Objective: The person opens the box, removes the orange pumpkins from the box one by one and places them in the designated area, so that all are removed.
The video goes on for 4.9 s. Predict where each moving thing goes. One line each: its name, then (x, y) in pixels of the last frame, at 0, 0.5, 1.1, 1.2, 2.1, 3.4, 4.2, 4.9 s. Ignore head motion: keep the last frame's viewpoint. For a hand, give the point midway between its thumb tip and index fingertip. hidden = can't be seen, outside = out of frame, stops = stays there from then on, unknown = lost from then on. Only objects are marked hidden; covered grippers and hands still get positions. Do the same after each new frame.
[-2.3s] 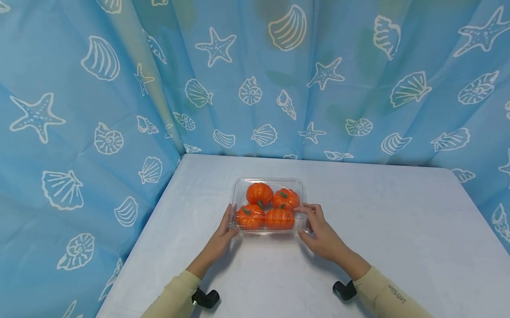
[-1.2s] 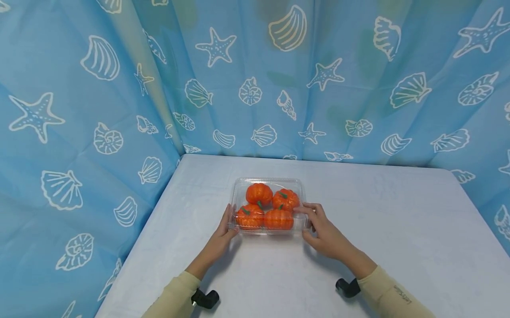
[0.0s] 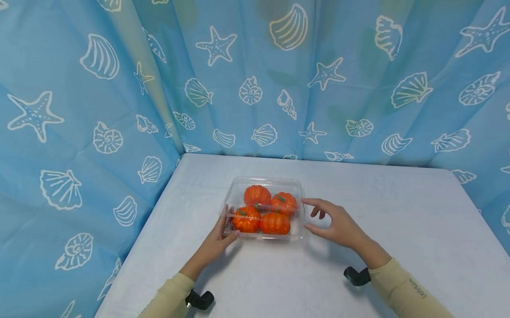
right hand: (305, 211) (309, 191) (307, 175) (307, 172) (309, 152) (302, 180) (303, 182) (299, 191)

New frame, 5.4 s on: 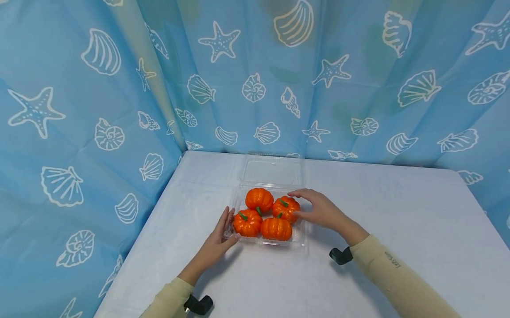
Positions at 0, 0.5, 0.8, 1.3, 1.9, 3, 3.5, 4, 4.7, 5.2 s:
small orange pumpkin: (286, 209) (286, 209) (286, 209) (287, 209) (287, 205) (292, 198) (295, 197) (300, 197) (308, 195) (320, 195)
right hand: (293, 203) (288, 207) (289, 207) (289, 207) (290, 203) (295, 196) (298, 195) (304, 194) (312, 194) (324, 193)

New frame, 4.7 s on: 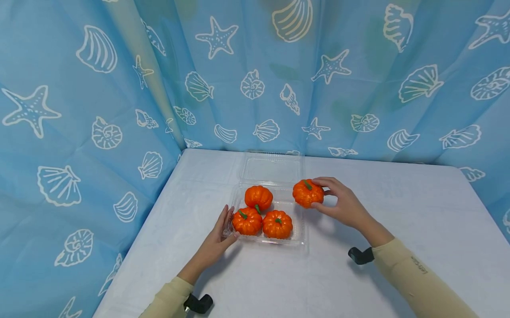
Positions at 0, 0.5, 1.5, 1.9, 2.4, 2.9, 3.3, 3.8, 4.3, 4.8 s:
small orange pumpkin: (308, 193) (320, 193) (327, 199) stops
right hand: (312, 192) (324, 191) (331, 197) (332, 197) (332, 197) (330, 196) (328, 193) (315, 194) (298, 205) (285, 215)

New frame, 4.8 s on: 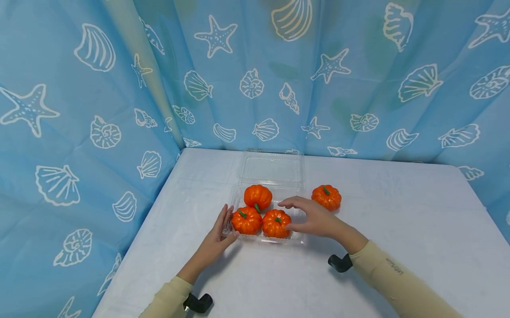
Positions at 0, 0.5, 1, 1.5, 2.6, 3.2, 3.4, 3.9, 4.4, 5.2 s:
small orange pumpkin: (277, 223) (277, 224) (278, 223) (282, 217) (283, 213) (289, 207) (291, 206) (297, 202) (306, 202) (337, 197)
right hand: (285, 214) (279, 219) (280, 220) (285, 214) (285, 211) (291, 206) (292, 205) (299, 201) (308, 200) (336, 196)

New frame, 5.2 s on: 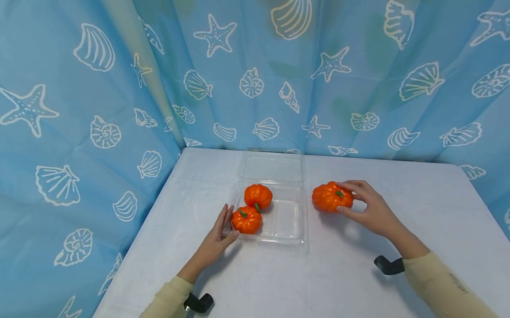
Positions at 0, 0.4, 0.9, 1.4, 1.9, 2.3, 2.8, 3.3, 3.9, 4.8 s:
small orange pumpkin: (337, 197) (352, 197) (361, 200) (357, 202) stops
right hand: (336, 195) (351, 194) (361, 198) (357, 199) (358, 198) (360, 197) (360, 198) (359, 199) (351, 196) (320, 190)

